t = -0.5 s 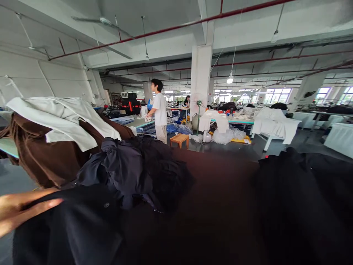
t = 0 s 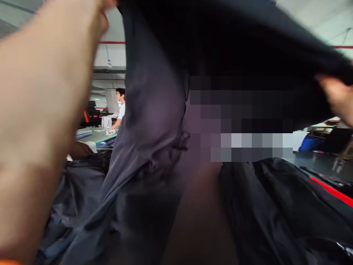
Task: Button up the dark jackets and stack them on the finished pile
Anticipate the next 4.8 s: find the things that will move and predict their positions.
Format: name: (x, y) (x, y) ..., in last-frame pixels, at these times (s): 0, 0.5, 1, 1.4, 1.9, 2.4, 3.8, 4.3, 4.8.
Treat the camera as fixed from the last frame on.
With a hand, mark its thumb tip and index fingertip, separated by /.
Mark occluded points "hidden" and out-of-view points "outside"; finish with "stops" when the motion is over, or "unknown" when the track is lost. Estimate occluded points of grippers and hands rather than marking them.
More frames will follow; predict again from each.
dark jacket with leopard-print lining: hidden (186, 189) (171, 215) (167, 214) (168, 213) (180, 220) (151, 225) (159, 260) (168, 233)

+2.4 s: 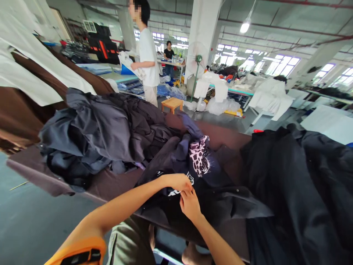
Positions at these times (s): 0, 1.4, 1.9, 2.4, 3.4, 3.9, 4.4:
dark jacket with leopard-print lining: (196, 177) (177, 186) (177, 202) (187, 186) (191, 175) stops
right hand: (182, 198)/(178, 191) (141, 206)/(150, 204) (165, 188)/(161, 186) (257, 130)/(250, 129) (229, 193)/(228, 191) (234, 191)/(236, 196) (152, 209)/(147, 204)

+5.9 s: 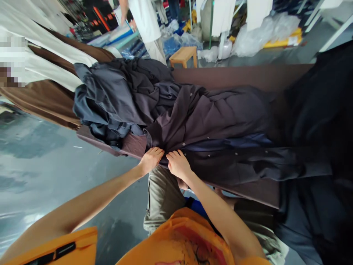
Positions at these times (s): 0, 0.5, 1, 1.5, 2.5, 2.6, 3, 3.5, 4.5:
left hand: (162, 156)/(166, 154) (162, 161)/(165, 154) (165, 158)/(166, 156) (185, 148)/(185, 147) (185, 149)/(186, 148) (186, 153)/(187, 153) (185, 158)/(187, 156) (183, 163)/(187, 159) (185, 165)/(187, 159)
right hand: (168, 162)/(166, 156) (165, 163)/(163, 153) (171, 162)/(165, 157) (190, 165)/(186, 157) (190, 165)/(187, 157) (191, 165)/(186, 157) (191, 165)/(187, 158) (190, 165)/(185, 155) (186, 169)/(183, 157)

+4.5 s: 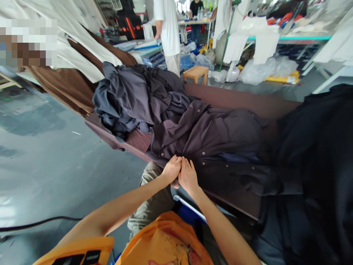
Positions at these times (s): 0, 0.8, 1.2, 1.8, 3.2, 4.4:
dark jacket with leopard-print lining: (212, 146) (211, 142) (210, 143) (210, 144) (199, 145) (201, 147)
left hand: (182, 167)/(185, 162) (204, 152)/(205, 151) (204, 164)/(204, 164) (202, 171)/(206, 167) (208, 154)/(209, 155) (198, 165)/(203, 166)
right hand: (182, 170)/(181, 159) (207, 175)/(204, 164) (207, 174)/(205, 165) (204, 175)/(205, 162) (216, 178)/(214, 170) (263, 184)/(254, 176)

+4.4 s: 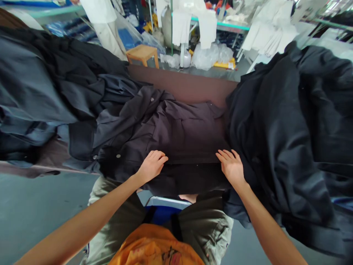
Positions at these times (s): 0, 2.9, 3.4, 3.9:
dark jacket with leopard-print lining: (163, 140) outside (267, 99) (267, 99)
dark jacket with leopard-print lining: hidden hidden (33, 84) outside
left hand: (162, 162)/(168, 160) (196, 126)/(201, 120) (17, 80)/outside (55, 57)/(60, 89)
right hand: (223, 159)/(216, 154) (329, 124)/(348, 125) unknown

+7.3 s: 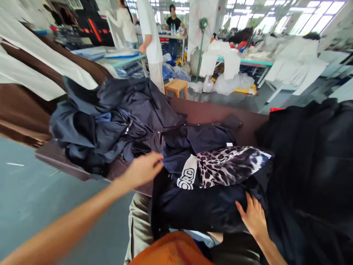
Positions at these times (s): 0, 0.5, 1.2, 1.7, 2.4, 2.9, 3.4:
dark jacket with leopard-print lining: (207, 177) (202, 164) (200, 167) (199, 171) (199, 173) (198, 177) (199, 177)
left hand: (158, 162)/(159, 154) (157, 170)/(159, 167) (166, 205)/(172, 199) (136, 160)/(134, 164) (160, 146)/(161, 146) (165, 136)/(164, 135) (166, 184)/(167, 176)
right hand: (236, 202)/(244, 191) (242, 197)/(238, 189) (276, 201)/(270, 199) (318, 216)/(313, 215) (254, 188)/(252, 183) (217, 193)/(214, 188) (242, 190)/(247, 181)

